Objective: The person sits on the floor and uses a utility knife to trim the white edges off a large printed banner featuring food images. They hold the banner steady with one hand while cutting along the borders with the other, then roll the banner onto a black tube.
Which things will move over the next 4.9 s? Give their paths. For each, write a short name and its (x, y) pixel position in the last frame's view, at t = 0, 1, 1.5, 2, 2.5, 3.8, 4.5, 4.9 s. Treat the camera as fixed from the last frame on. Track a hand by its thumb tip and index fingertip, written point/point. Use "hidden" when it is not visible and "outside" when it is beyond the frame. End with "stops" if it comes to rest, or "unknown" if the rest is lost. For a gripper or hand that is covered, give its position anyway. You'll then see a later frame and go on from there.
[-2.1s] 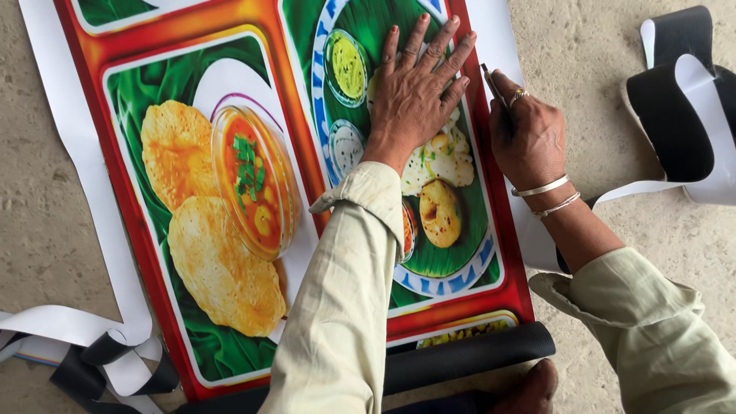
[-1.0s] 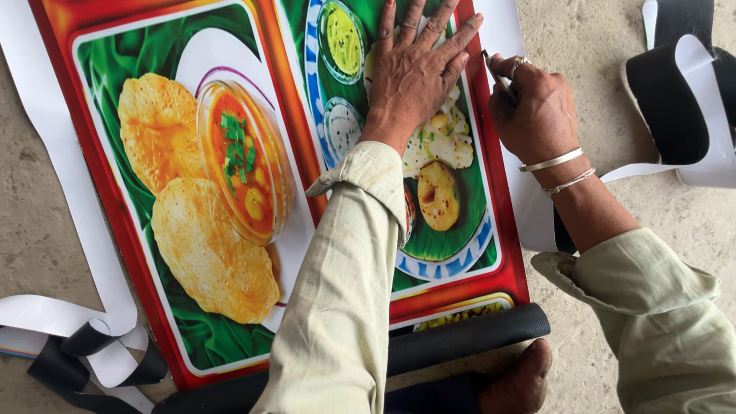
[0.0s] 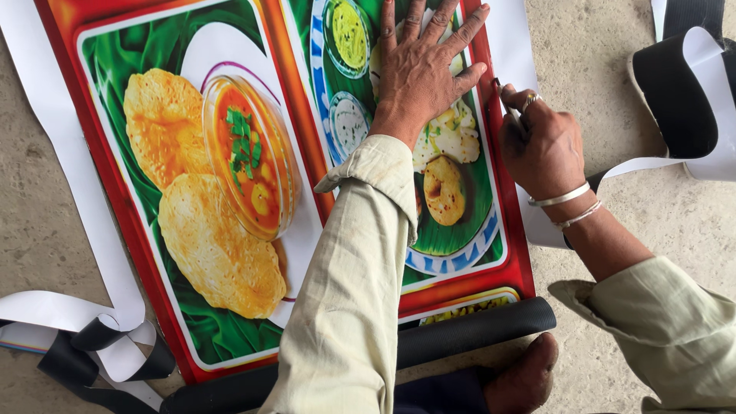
utility knife: (508, 107) (511, 141) (511, 161) (518, 193) (521, 221) (540, 289) (644, 284) (628, 229)
long white and black edge strip: (685, 101) (685, 101) (685, 101) (685, 101) (685, 101) (685, 101) outside outside
left hand: (482, 63)/(486, 1) (487, 77)/(491, 22) (486, 77)/(489, 21) (487, 76)/(490, 16) (484, 75)/(483, 18) (485, 77)/(478, 33) (514, 115)/(488, 51) (514, 197)/(491, 132)
right hand: (510, 118)/(505, 100) (511, 157)/(505, 135) (513, 180)/(509, 161) (519, 211)/(514, 184) (522, 235)/(516, 212) (541, 306)/(534, 270) (615, 298)/(640, 264) (610, 232)/(630, 238)

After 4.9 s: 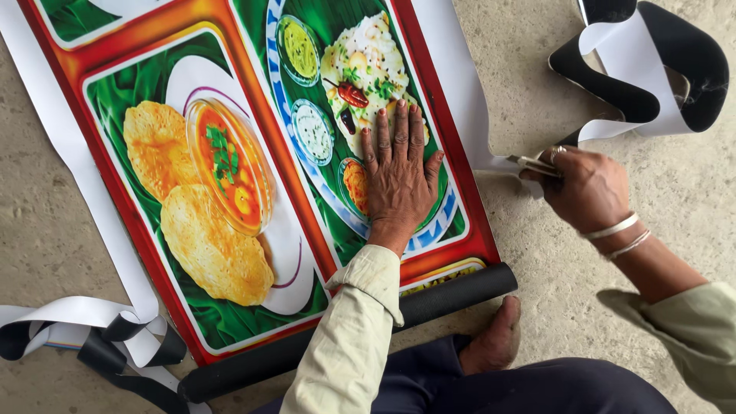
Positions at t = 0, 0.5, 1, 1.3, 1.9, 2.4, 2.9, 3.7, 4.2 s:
utility knife: (536, 167) (491, 160) (532, 91) (532, 93) (537, 59) (437, 115) (416, 118) (429, 150) (478, 75)
long white and black edge strip: (633, 98) (614, 86) (605, 40) (604, 40) (597, 13) (593, 67) stops
left hand: (440, 152)/(415, 107) (430, 150)/(403, 105) (423, 148)/(396, 102) (420, 147)/(392, 101) (412, 149)/(382, 102) (404, 99)/(398, 67) (391, 95)/(393, 52) (395, 101)/(395, 57) (404, 97)/(382, 43)
right hand: (523, 171)/(540, 174) (511, 155)/(505, 143) (546, 93)/(560, 97) (531, 93)/(557, 101) (543, 60)/(561, 58) (440, 134)/(435, 94) (422, 136)/(408, 105) (435, 171)/(427, 147) (444, 98)/(475, 91)

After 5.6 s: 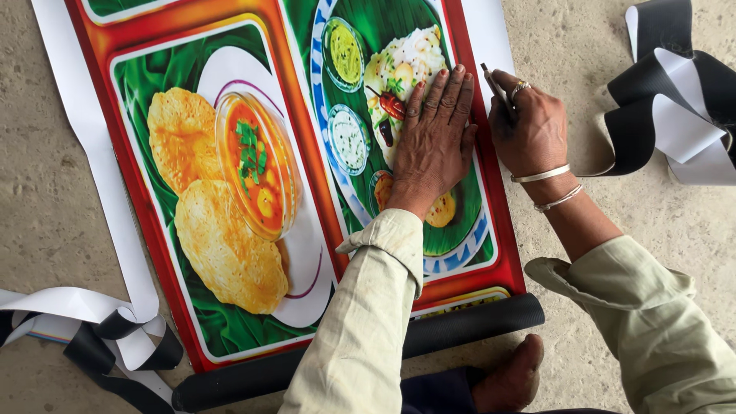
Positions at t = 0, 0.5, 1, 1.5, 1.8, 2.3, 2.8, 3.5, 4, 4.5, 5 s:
utility knife: (497, 91) (487, 77) (486, 81) (483, 96) (486, 116) (493, 139) (498, 154) (505, 106) (539, 220) (581, 357) (499, 383)
printed food banner with black rolled end: (314, 152) (314, 152) (314, 152) (314, 152) (314, 152) (314, 152) (314, 152) (314, 152) (314, 152) (312, 187) (328, 172)
long white and black edge strip: (667, 117) (667, 117) (667, 117) (667, 117) (667, 117) (667, 117) (667, 117) (645, 122) (626, 122) (608, 123) (608, 123)
left hand: (472, 127)/(466, 76) (471, 127)/(464, 77) (469, 127)/(461, 78) (467, 127)/(459, 74) (466, 129)/(462, 73) (464, 132)/(463, 77) (466, 135)/(466, 80) (489, 130)/(470, 72) (496, 128)/(476, 62) outside/(338, 373) (313, 412)/(324, 378)
right hand: (498, 100)/(496, 76) (490, 84)/(487, 63) (491, 89)/(480, 70) (488, 102)/(481, 85) (490, 125)/(484, 108) (498, 155)/(490, 136) (502, 165)/(494, 148) (489, 123)/(519, 126) unknown

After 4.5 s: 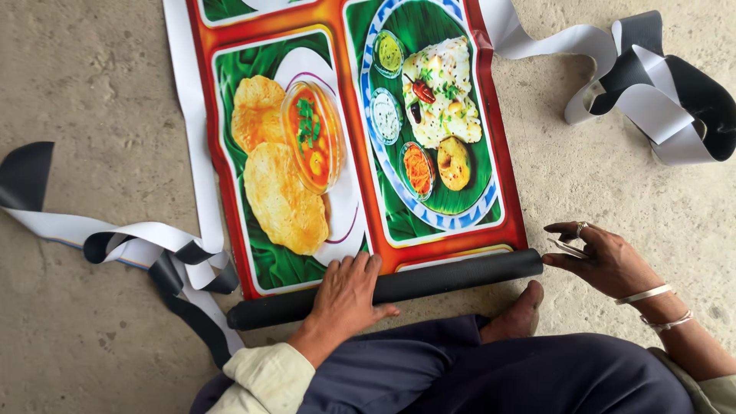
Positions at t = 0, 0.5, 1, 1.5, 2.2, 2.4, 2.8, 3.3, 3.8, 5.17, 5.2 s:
utility knife: (569, 248) (503, 259) (466, 138) outside outside outside outside outside (415, 44) outside outside
printed food banner with black rolled end: (357, 144) (370, 134) (377, 96) (388, 80) (391, 76) (391, 76) (391, 76) (391, 76) (335, 19) outside outside
left hand: (394, 305)/(378, 256) (359, 277)/(371, 243) (339, 188)/(318, 159) (332, 105)/(320, 90) outside outside outside outside (265, 100)/(272, 73) outside outside
right hand: (545, 258)/(549, 231) (490, 291)/(482, 236) (448, 157)/(458, 121) outside outside outside outside outside (408, 37)/(419, 26) outside outside

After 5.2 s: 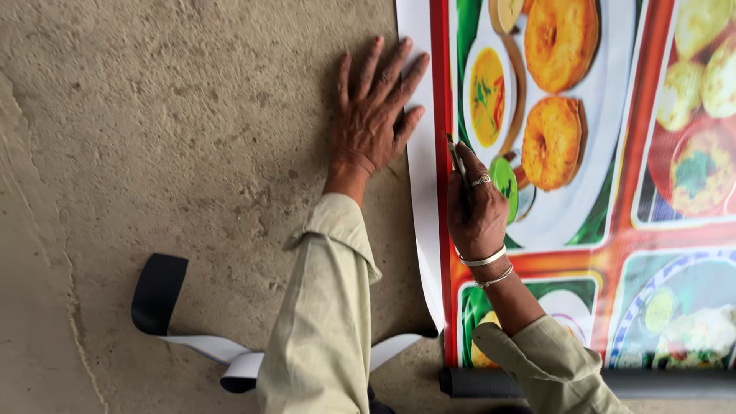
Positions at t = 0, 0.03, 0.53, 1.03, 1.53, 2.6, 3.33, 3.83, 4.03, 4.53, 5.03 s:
utility knife: (458, 161) (454, 147) (425, 107) (419, 114) (426, 114) (414, 108) (414, 118) (415, 134) (415, 143) (418, 182) (419, 200)
left hand: (440, 90)/(445, 25) (439, 88)/(442, 21) (411, 90)/(409, 25) (406, 95)/(419, 47) (403, 96)/(416, 51) (404, 97)/(415, 55) (402, 93)/(414, 50) stops
right hand: (454, 170)/(458, 142) (450, 159)/(454, 129) (425, 126)/(426, 94) (418, 127)/(419, 94) (422, 125)/(429, 104) (415, 117)/(414, 91) (416, 126)/(415, 97) (416, 148)/(413, 119) (417, 156)/(414, 125) (418, 194)/(417, 166) (421, 215)/(420, 185)

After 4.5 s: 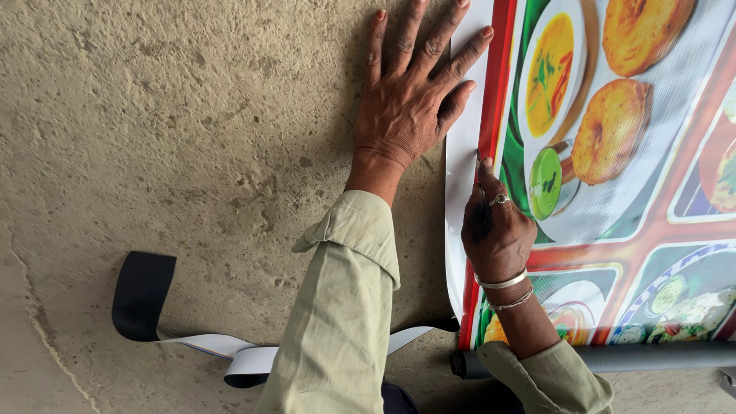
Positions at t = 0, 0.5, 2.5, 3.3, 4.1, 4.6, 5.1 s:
utility knife: (480, 178) (477, 196) (465, 272) (466, 290) (462, 311) (462, 320) (459, 340)
left hand: (473, 81)/(492, 28) (468, 79)/(488, 29) (481, 178)/(492, 127) (468, 206)/(477, 160) (472, 206)/(476, 159) (471, 201)/(477, 160) (468, 201)/(474, 159)
right hand: (477, 190)/(482, 162) (475, 210)/(481, 181) (462, 283)/(471, 262) (465, 299)/(470, 279) (462, 320)/(467, 304) (460, 330)/(465, 313) (459, 351)/(464, 333)

